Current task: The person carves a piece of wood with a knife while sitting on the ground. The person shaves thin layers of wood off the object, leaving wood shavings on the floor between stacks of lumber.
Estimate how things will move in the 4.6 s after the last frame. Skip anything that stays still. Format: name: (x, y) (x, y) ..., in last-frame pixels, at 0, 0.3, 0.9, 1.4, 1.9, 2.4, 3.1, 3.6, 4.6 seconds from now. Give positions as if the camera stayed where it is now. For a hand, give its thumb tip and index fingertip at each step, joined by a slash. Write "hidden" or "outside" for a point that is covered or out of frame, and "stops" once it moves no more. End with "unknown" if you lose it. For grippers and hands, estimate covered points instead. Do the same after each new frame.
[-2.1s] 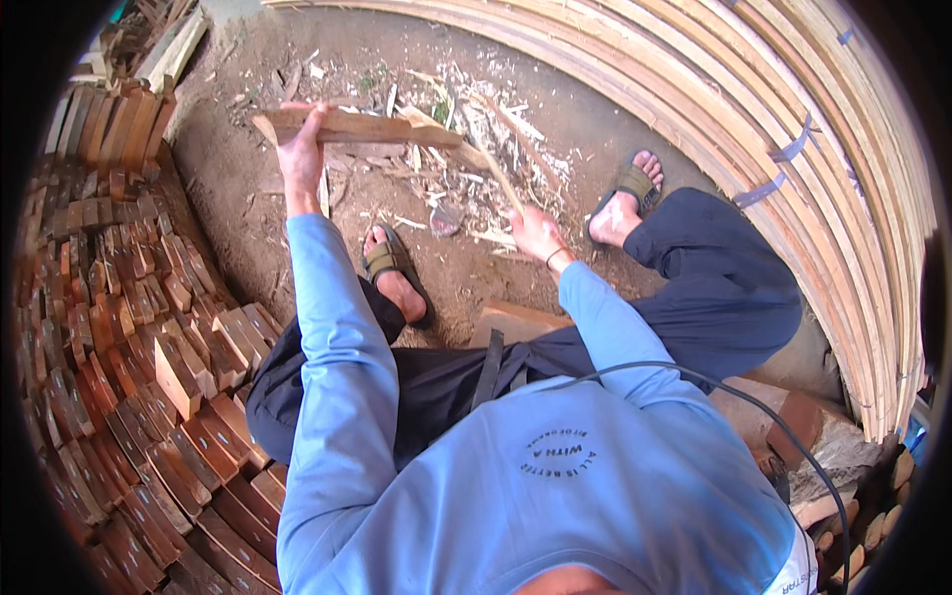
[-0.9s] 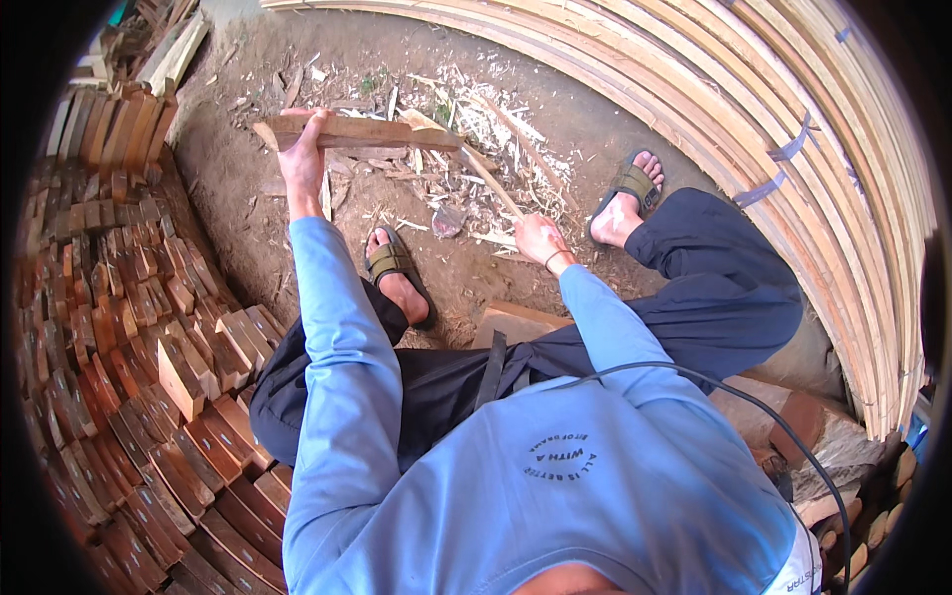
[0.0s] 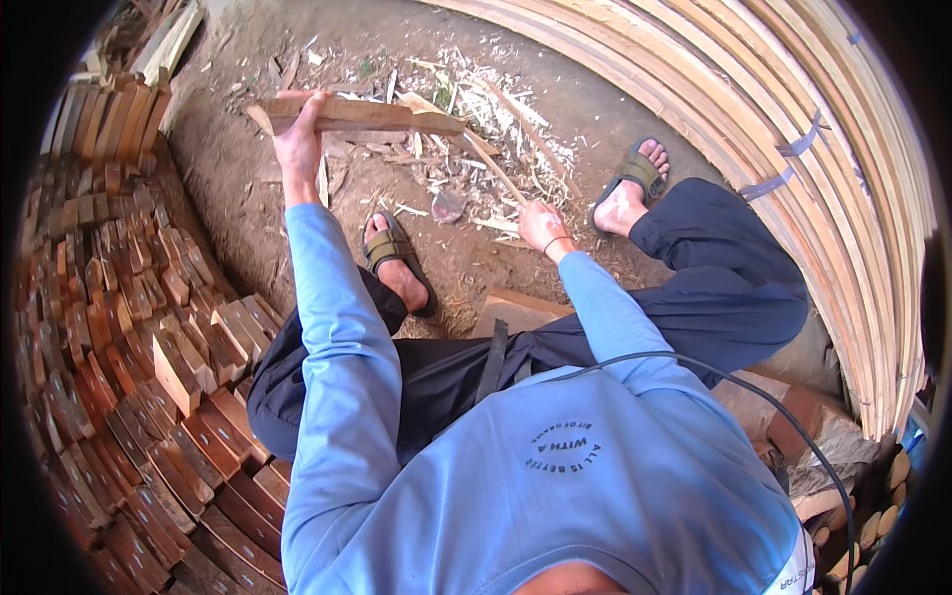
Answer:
long wooden-handled knife: (491, 164) (488, 118) (486, 163) (489, 163) (501, 119) (494, 165) (500, 155) (497, 142) (502, 120)
right hand: (518, 200)/(527, 211) (514, 183)/(521, 191) (516, 205)/(525, 214) (515, 207)/(524, 224) (522, 180)/(531, 196) (515, 210)/(527, 222) (516, 201)/(523, 212) (514, 193)/(518, 204) (520, 178)/(529, 193)

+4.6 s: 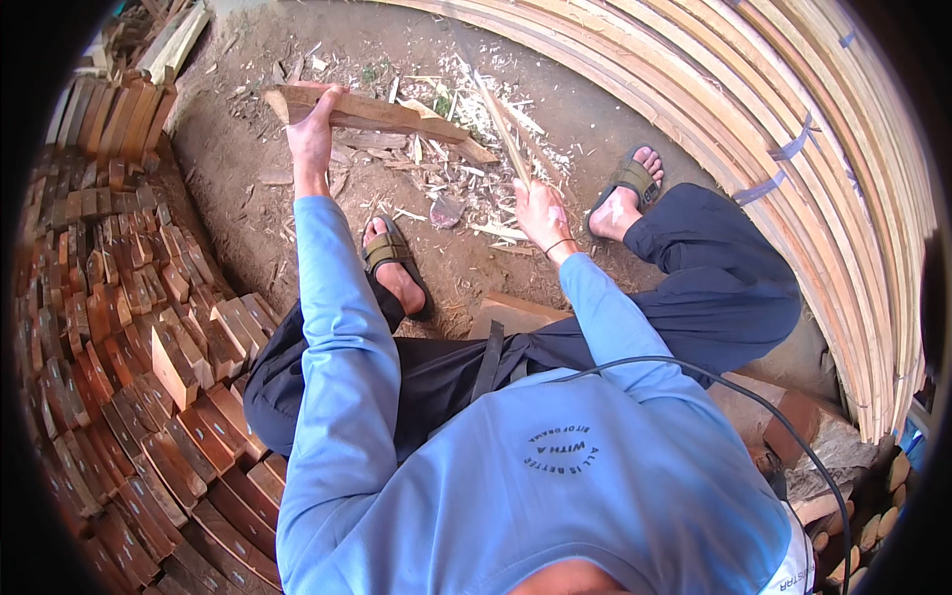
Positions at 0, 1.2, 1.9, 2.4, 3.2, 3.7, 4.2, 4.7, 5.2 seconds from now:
long wooden-handled knife: (500, 126) (490, 168) (491, 140) (494, 143) (495, 163) (496, 132) (492, 171) (499, 132) (492, 167)
right hand: (517, 183)/(526, 198) (513, 204)/(522, 221) (510, 198)/(517, 213) (514, 197)/(522, 211) (513, 201)/(521, 216) (513, 197)/(518, 208) (508, 216)/(515, 223) (512, 191)/(519, 206) (515, 204)/(520, 210)

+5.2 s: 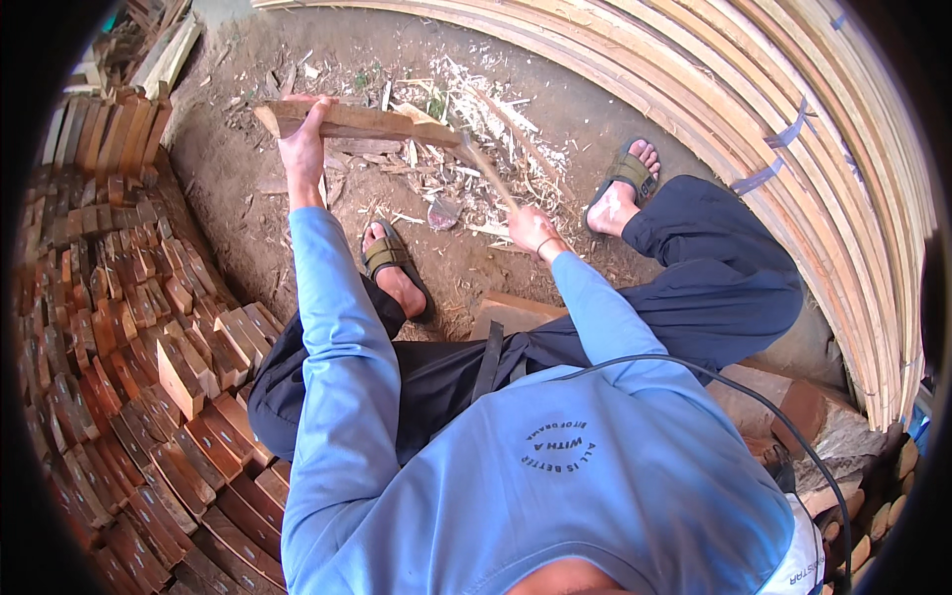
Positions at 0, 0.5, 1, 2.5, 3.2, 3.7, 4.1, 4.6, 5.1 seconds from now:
long wooden-handled knife: (485, 168) (495, 125) (493, 168) (481, 125) (484, 128) (492, 155) (484, 130) (491, 168) (492, 121)
right hand: (510, 203)/(516, 209) (506, 189)/(514, 201) (512, 207)/(520, 226) (507, 189)/(515, 207) (505, 190)/(509, 201) (511, 194)/(521, 212) (506, 181)/(515, 196) (514, 199)/(522, 212) (509, 182)/(516, 197)

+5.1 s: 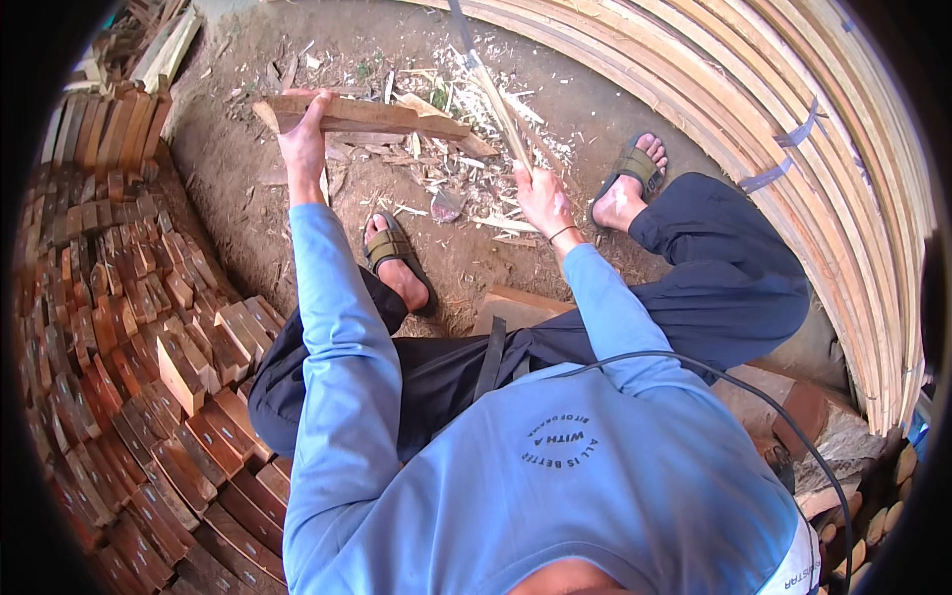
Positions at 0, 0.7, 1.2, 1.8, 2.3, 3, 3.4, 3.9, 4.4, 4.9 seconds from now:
long wooden-handled knife: (500, 112) (494, 156) (491, 128) (491, 153) (499, 166) (493, 148) (493, 132) (492, 151) (499, 159) (493, 124)
right hand: (515, 174)/(522, 189) (515, 191)/(525, 212) (514, 173)/(525, 193) (515, 192)/(525, 206) (522, 197)/(530, 209) (510, 184)/(521, 196) (511, 188)/(515, 198) (512, 195)/(520, 208) (515, 195)/(526, 207) (510, 189)/(521, 197)

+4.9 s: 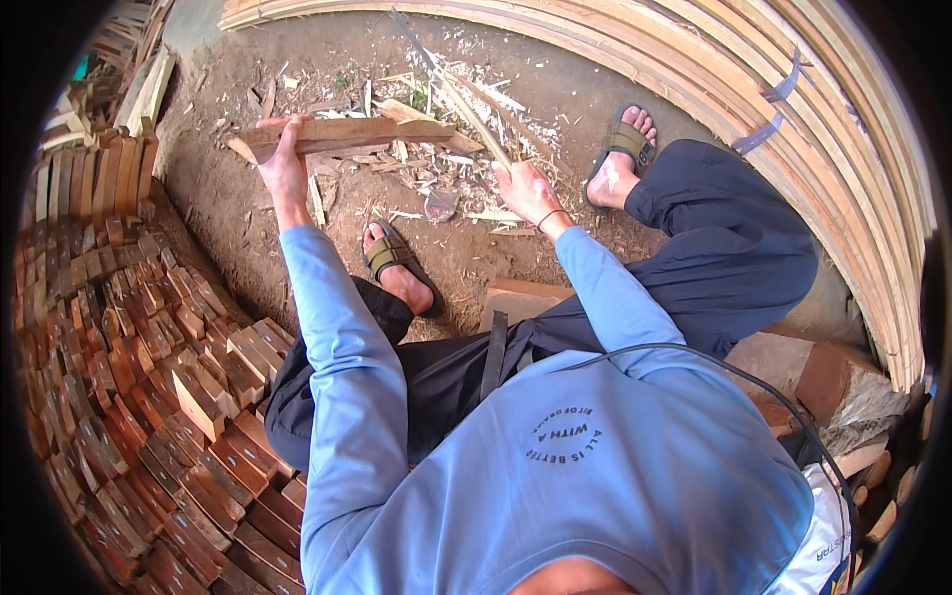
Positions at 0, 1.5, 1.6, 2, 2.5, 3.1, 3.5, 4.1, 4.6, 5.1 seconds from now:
long wooden-handled knife: (472, 119) (473, 123) (480, 155) (501, 92) (482, 133) (471, 153) (469, 137) (476, 111) (475, 153) (477, 124)
left hand: (294, 121)/(287, 121) (296, 123)/(287, 122) (296, 122)/(287, 121) (279, 124)/(269, 118) (274, 123)/(262, 132) (283, 127)/(268, 135) (293, 118)/(278, 126) (281, 121)/(279, 127) stops
right hand: (498, 182)/(511, 188) (498, 177)/(513, 191) (500, 183)/(515, 195) (518, 148)/(527, 163) (506, 174)/(516, 188) (500, 187)/(512, 202) (498, 179)/(508, 192) (499, 159)/(510, 177) (504, 184)/(516, 206) (504, 173)/(516, 184)

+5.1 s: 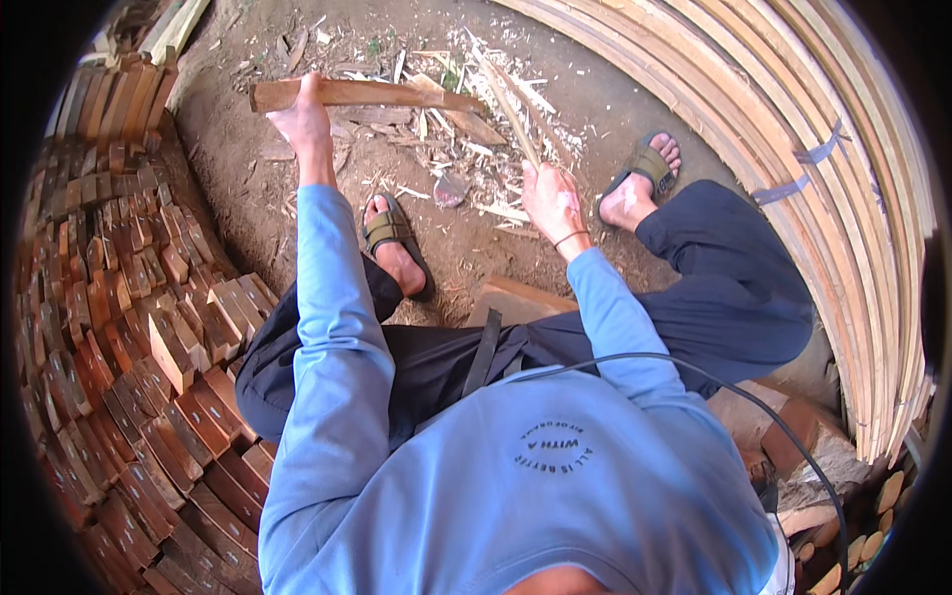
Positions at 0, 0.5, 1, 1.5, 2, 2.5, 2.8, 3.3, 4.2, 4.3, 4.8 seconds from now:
curved brown wood piece: (366, 92) (361, 90) (369, 94) (363, 93) (366, 92) (364, 91) (371, 74) (375, 68) (370, 76) (369, 82) (371, 84)
long wooden-handled knife: (510, 116) (500, 143) (510, 110) (504, 144) (503, 131) (494, 119) (514, 109) (508, 151) (507, 139) (504, 138) (504, 146)
left hand: (316, 67)/(313, 73) (310, 72)/(309, 79) (308, 74)/(311, 78) (307, 74)/(311, 81) (307, 76)/(307, 79) (304, 68)/(304, 76) (314, 46)/(311, 54) (334, 33)/(329, 43) (320, 55)/(315, 62) stops
right hand: (527, 170)/(535, 184) (525, 183)/(534, 196) (521, 171)/(528, 189) (520, 185)/(528, 199) (523, 184)/(528, 198) (519, 177)/(523, 187) (528, 167)/(531, 185) (529, 181)/(532, 193) (523, 176)/(529, 184) (525, 179)/(529, 186) (525, 193)/(528, 208)

